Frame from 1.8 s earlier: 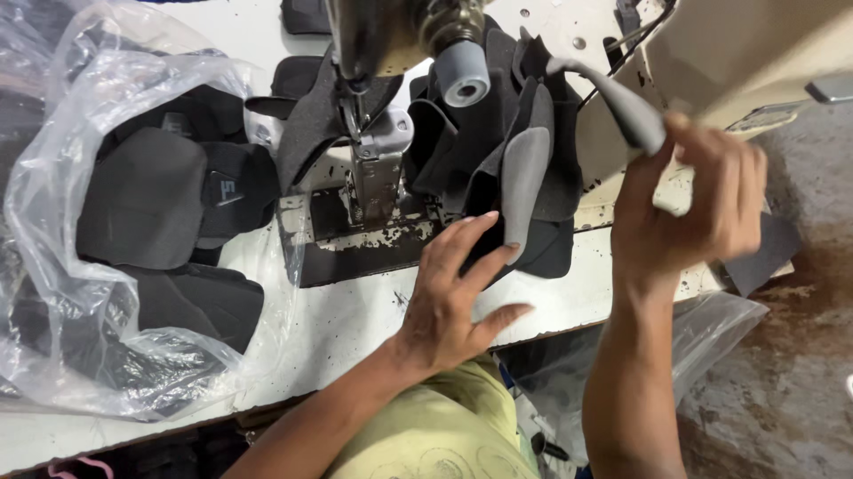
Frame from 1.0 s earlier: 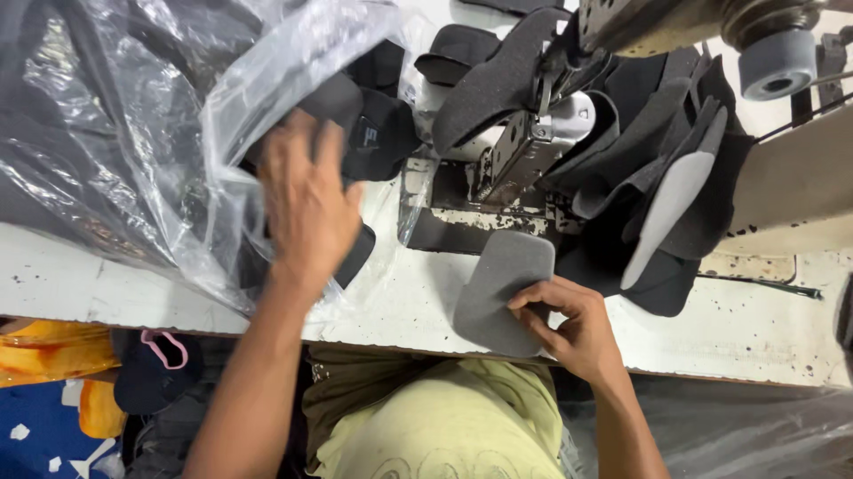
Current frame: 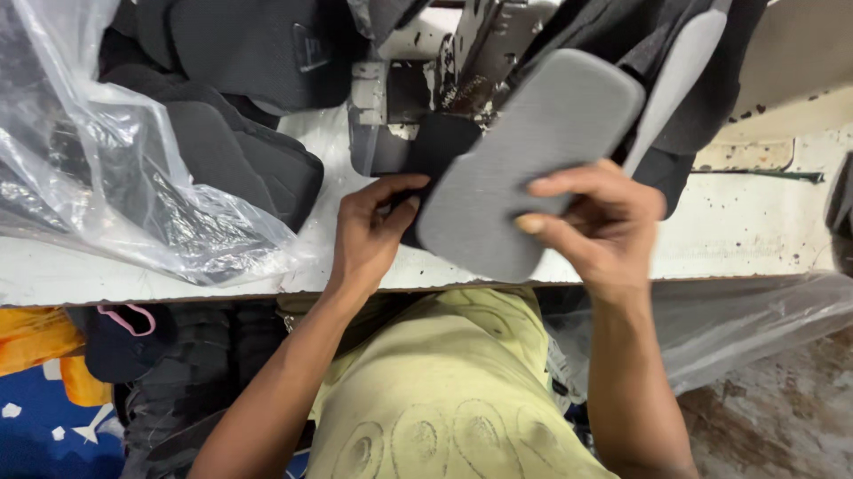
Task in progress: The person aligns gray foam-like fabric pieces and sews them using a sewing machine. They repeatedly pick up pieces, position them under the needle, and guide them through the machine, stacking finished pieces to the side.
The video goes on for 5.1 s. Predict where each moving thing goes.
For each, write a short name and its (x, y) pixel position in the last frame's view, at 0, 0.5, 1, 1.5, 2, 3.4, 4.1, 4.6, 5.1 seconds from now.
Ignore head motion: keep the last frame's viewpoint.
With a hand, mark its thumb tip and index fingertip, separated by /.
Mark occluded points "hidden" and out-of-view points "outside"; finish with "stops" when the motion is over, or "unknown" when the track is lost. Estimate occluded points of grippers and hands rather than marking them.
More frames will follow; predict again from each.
gray foam piece: (526, 162) (463, 161) (464, 160) (463, 161) (477, 211) (446, 119) (452, 57) (450, 28) (452, 25)
black fabric piece: (440, 153) (435, 129) (433, 127) (431, 134) (461, 174) hidden hidden hidden hidden
left hand: (408, 207)/(420, 185) (407, 166)/(429, 183) (433, 205)/(438, 174) (434, 215)/(426, 156) (436, 264)/(403, 170) (441, 205)/(446, 115) (476, 145)/(444, 16) (452, 125)/outside (453, 121)/outside
right hand: (524, 217)/(538, 191) (466, 209)/(471, 171) (462, 214)/(467, 174) (461, 206)/(473, 155) (512, 177)/(527, 158) (535, 122)/(524, 106) (522, 24)/(548, 3) outside outside

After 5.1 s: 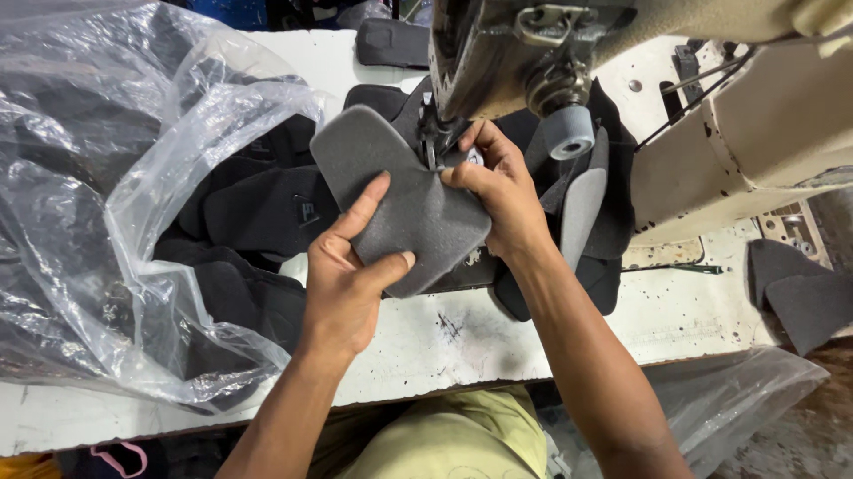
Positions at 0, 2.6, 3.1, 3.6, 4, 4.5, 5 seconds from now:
gray foam piece: (400, 202) (376, 130) (350, 153) (338, 163) (338, 145) (340, 181) (377, 219)
left hand: (408, 260)/(390, 181) (354, 194)/(379, 117) (368, 215)/(364, 147) (404, 206)/(381, 157) (409, 176)/(382, 130) (310, 220)/(250, 161) (380, 271)/(361, 230)
right hand: (449, 172)/(465, 148) (813, 204)/(843, 185) (811, 200)/outside (812, 197)/(823, 193) stops

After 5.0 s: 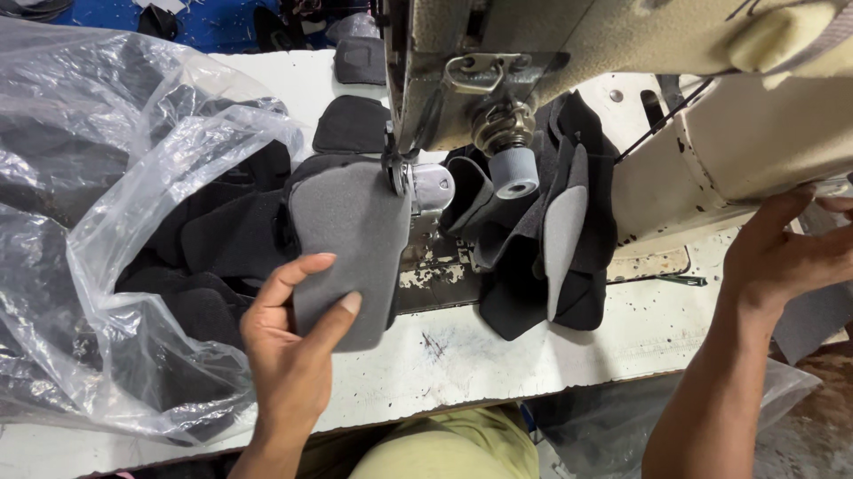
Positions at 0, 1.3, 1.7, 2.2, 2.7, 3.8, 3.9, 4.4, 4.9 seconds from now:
gray foam piece: (349, 250) (355, 210) (351, 210) (350, 210) (367, 175) (363, 186) (363, 186) (373, 183) (357, 191)
gray foam piece with black backing: (564, 245) (564, 245) (564, 245) (564, 245) (564, 245) (564, 245) (564, 245) (557, 234) (430, 300)
left hand: (352, 303)/(332, 262) (372, 259)/(355, 225) (374, 256)/(354, 225) (374, 258)/(356, 227) (356, 156)/(354, 134) (361, 242)/(328, 203) (367, 244)/(327, 204) (387, 275)/(354, 233) (360, 278)/(404, 263)
right hand: (806, 215)/(816, 218) (809, 223)/outside (810, 227)/(825, 216) (779, 232)/(806, 212) (816, 207)/(852, 185) (515, 297)/(546, 244) (515, 288)/(548, 242) (532, 266)/(540, 259) (459, 331)/(451, 318)

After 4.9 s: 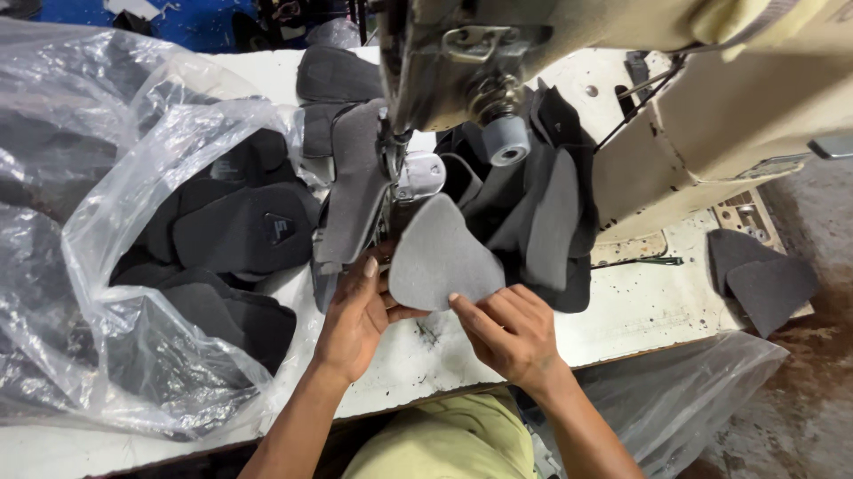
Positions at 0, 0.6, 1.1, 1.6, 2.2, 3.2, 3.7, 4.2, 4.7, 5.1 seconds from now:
gray foam piece with black backing: (443, 261) (435, 297) (397, 294) (387, 298) (388, 292) (370, 313) (385, 304) (400, 306) (402, 301) (407, 302)
pile of dark gray foam pieces: (520, 193) (520, 193) (536, 208) (535, 194) (523, 199) (512, 185) (512, 185) (541, 159) stops
curled gray and black foam piece: hidden hidden hidden (457, 265) (457, 265) (469, 239) (563, 130) (535, 135) (535, 107) (535, 107)
small stack of black fabric pieces: (560, 293) (560, 293) (560, 293) (560, 293) (560, 293) (560, 293) (560, 293) (560, 293) (560, 293) (589, 255)
left hand: (364, 257)/(405, 244) (392, 311)/(394, 282) (357, 307)/(347, 292) (357, 310)/(349, 301) (359, 310)/(348, 300) (336, 322)/(339, 306) (346, 318)/(341, 296) (355, 319)/(349, 302) (357, 312)/(352, 302) (361, 313)/(354, 301)
right hand: (462, 306)/(455, 292) (502, 330)/(507, 321) (506, 280)/(532, 220) (556, 235)/(549, 201) (427, 312)/(453, 240) (488, 269)/(487, 236) (577, 164)/(568, 122) (514, 195)/(535, 133) (524, 195)/(553, 148) (524, 300)/(538, 243)

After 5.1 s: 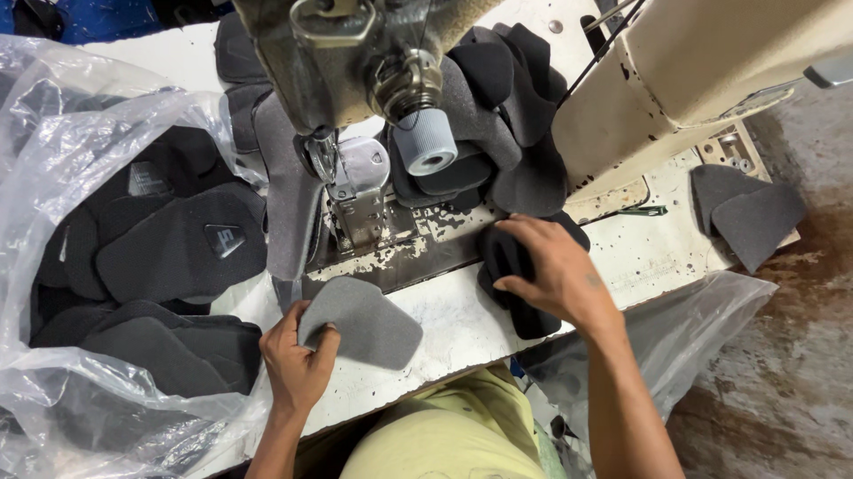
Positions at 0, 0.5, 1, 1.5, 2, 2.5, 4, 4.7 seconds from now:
gray foam piece with black backing: (360, 323) (359, 325) (358, 323) (358, 323) (358, 325) (357, 322) (341, 320) (403, 303)
small stack of black fabric pieces: (530, 273) (525, 262) (532, 252) (489, 247) (567, 151) (488, 131) (453, 188) (453, 188)
left hand: (329, 325)/(319, 312) (327, 324)/(321, 315) (326, 323)/(319, 315) (326, 323)/(319, 314) (326, 324)/(320, 314) (325, 322)/(318, 310) (332, 329)/(329, 310) (184, 288)/(87, 255)
right hand: (498, 283)/(503, 221) (488, 300)/(480, 241) (502, 291)/(477, 239) (502, 263)/(481, 211) (585, 162)/(578, 119) (486, 163)/(487, 100) (386, 311)/(380, 309) (418, 297)/(414, 290)

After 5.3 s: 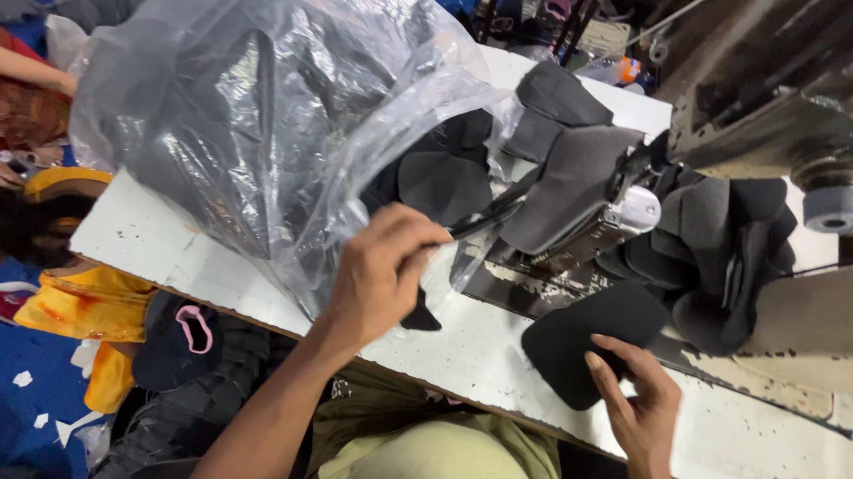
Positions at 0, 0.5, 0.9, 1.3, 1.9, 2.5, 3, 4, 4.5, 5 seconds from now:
gray foam piece with black backing: (593, 341) (616, 356) (629, 338) (564, 337) (612, 320) (543, 313) (537, 316) (535, 320) (533, 324) (526, 357)
black fabric piece with logo: (473, 224) (458, 202) (526, 387) (550, 383) (509, 362) (493, 370) (491, 373) (490, 375) (496, 294) (515, 337)
left hand: (423, 250)/(437, 239) (432, 221)/(440, 219) (528, 353)/(559, 350) (553, 359)/(572, 309) (501, 343)/(518, 318) (500, 308)/(511, 309) (507, 320)/(516, 316) (504, 329)/(513, 313) (498, 334)/(502, 312) (499, 346)/(512, 332)
right hand: (589, 360)/(597, 340) (611, 380)/(624, 356) (581, 406)/(612, 358) (564, 365)/(567, 372) (596, 347)/(615, 331) (541, 340)/(554, 320) (529, 342)/(543, 320) (535, 336)/(535, 315) (598, 352)/(557, 328) (540, 377)/(541, 365)

